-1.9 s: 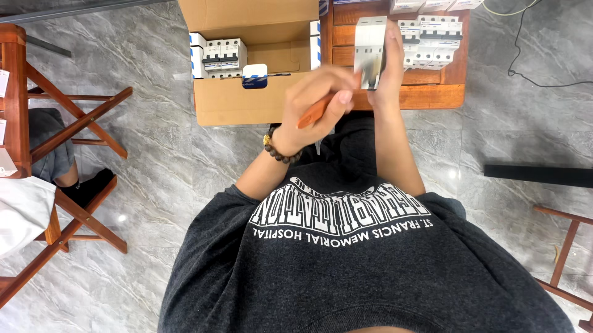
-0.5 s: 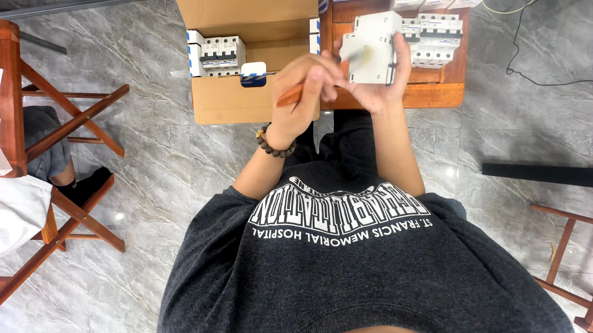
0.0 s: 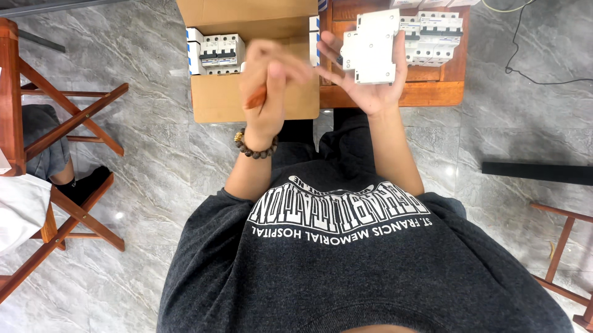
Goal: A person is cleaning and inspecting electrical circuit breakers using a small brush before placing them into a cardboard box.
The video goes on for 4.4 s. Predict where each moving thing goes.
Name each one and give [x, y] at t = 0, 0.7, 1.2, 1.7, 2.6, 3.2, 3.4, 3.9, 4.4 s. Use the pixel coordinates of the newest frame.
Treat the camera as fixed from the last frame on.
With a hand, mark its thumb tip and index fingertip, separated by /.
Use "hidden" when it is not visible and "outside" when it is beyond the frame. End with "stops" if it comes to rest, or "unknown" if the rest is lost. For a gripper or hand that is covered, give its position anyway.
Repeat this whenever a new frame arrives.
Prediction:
small brush with orange handle: [262, 93] [323, 67] [336, 67] [330, 47] [342, 45] [333, 41] [336, 59] stops
white two-pole circuit breaker: [372, 47] [367, 53] [355, 54] [369, 48] [365, 48] [364, 43] [373, 40] [374, 44] [372, 51]
left hand: [274, 68]/[306, 85] [358, 79]/[348, 38] [360, 75]/[356, 37] [362, 66]/[356, 12] [365, 46]/[361, 14] [355, 50]/outside [370, 69]/[369, 23] [371, 72]/[365, 19] [370, 61]/[374, 31]
right hand: [403, 35]/[347, 28] [388, 36]/[349, 22] [376, 40]/[344, 34] [388, 36]/[358, 35] [385, 37]/[347, 39] [385, 31]/[346, 31] [395, 28]/[356, 29] [394, 33]/[358, 30] [393, 40]/[358, 47]

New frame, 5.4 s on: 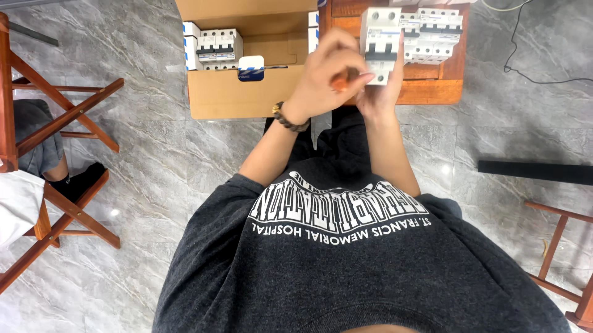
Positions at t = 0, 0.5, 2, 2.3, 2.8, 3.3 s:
small brush with orange handle: [340, 83] [343, 68] hidden [233, 19] [228, 20] [234, 23]
white two-pole circuit breaker: [381, 46] [372, 57] [275, 14] [246, 25] [247, 31] [247, 37]
left hand: [372, 76]/[364, 71] [374, 66]/[375, 38] outside/[244, 10] [248, 27]/[226, 24] [244, 35]/[222, 31] [246, 37]/[225, 31]
right hand: [403, 38]/[368, 26] [392, 46]/[359, 50] [392, 36]/[339, 43] [338, 64]/[330, 52] [313, 75]/[308, 55] [312, 76]/[308, 54]

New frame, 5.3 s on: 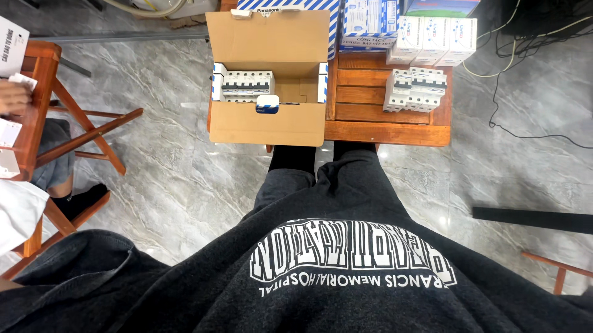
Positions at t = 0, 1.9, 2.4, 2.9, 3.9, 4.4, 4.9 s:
small brush with orange handle: hidden hidden hidden hidden [361, 166] [351, 116] [335, 111]
white two-pole circuit breaker: [398, 90] [398, 90] [398, 90] [398, 90] [392, 87] [369, 86] [352, 88]

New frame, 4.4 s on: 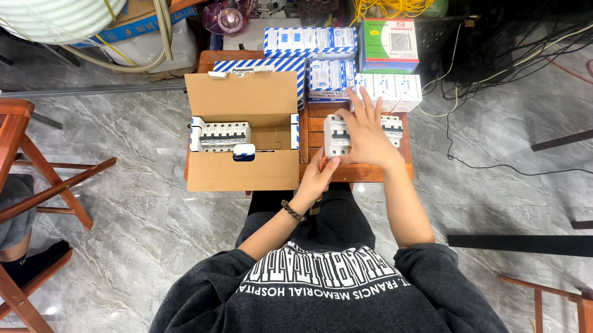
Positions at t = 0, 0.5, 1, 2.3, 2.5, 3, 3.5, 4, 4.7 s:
small brush with orange handle: [324, 163] [310, 158] [316, 162] [299, 155] [296, 156] [284, 140] [278, 131] [280, 137] [303, 155]
white two-pole circuit breaker: [337, 137] [324, 138] [335, 141] [329, 139] [328, 141] [334, 141] [329, 144] [330, 142] [329, 129]
left hand: [340, 155]/[329, 145] [323, 153]/[326, 155] [331, 155]/[331, 157] [314, 150]/[312, 162] [314, 150]/[310, 162] [280, 119]/[291, 142] [283, 114]/[288, 135] [277, 115]/[286, 140] [309, 152]/[314, 158]
right hand: [336, 160]/[338, 116] [331, 162]/[338, 107] [349, 124]/[316, 125] [346, 116]/[326, 118] [345, 116]/[325, 120] [351, 118]/[326, 118] [340, 118]/[321, 127] [349, 120]/[321, 123] [354, 116]/[324, 118]

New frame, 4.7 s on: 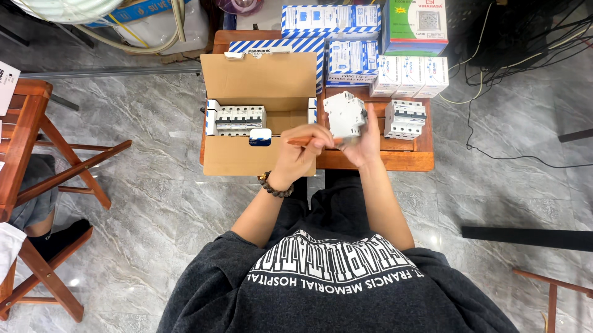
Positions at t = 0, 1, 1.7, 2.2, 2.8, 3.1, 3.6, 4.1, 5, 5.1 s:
small brush with orange handle: [320, 142] [324, 127] [312, 137] [305, 147] [307, 133] [307, 131] [303, 135] [310, 136] [318, 148] [323, 151]
white two-pole circuit breaker: [346, 115] [347, 119] [351, 115] [356, 114] [356, 115] [357, 115] [355, 118] [354, 121] [357, 114] [358, 113]
left hand: [327, 139]/[332, 145] [332, 132]/[334, 136] [326, 131]/[328, 140] [318, 131]/[317, 155] [303, 118]/[311, 134] [306, 117]/[308, 134] [309, 115]/[305, 136] [312, 123]/[315, 142] [323, 139]/[321, 161] [328, 139]/[326, 159]
right hand: [373, 102]/[341, 104] [374, 104]/[343, 105] [381, 105]/[349, 99] [388, 105]/[345, 98] [367, 109]/[351, 106] [370, 109]/[350, 109] [372, 111]/[346, 113] [371, 111]/[347, 114] [373, 107]/[350, 109] [374, 107]/[352, 108]

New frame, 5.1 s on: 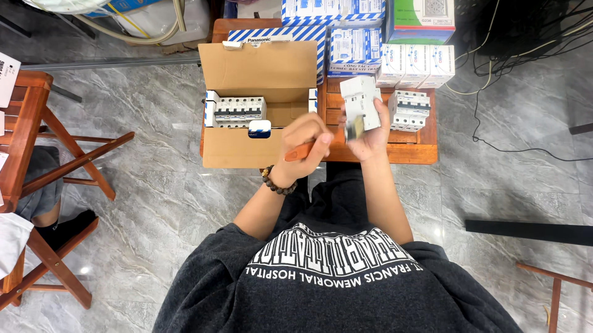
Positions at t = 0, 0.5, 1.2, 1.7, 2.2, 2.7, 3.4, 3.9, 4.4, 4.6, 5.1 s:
small brush with orange handle: [322, 143] [316, 149] [325, 154] [333, 160] [326, 160] [324, 159] [329, 154] [332, 150] [326, 143] [317, 133] [315, 114]
white two-pole circuit breaker: [360, 104] [362, 101] [364, 98] [359, 95] [362, 101] [363, 100] [365, 104] [370, 107] [365, 116] [362, 116] [344, 116]
left hand: [328, 131]/[325, 151] [318, 131]/[316, 156] [325, 149]/[325, 164] [337, 158]/[331, 170] [326, 157]/[324, 168] [327, 152]/[322, 162] [337, 149]/[329, 161] [341, 148]/[332, 161] [332, 129]/[323, 150] [331, 120]/[330, 138] [335, 111]/[329, 99]
right hand: [377, 97]/[354, 99] [379, 96]/[352, 98] [378, 97]/[357, 92] [390, 98]/[358, 84] [396, 99]/[364, 84] [405, 99]/[361, 81] [402, 105]/[375, 80] [400, 104]/[387, 83] [389, 109]/[375, 86] [388, 103]/[378, 85] [369, 99]/[360, 87]

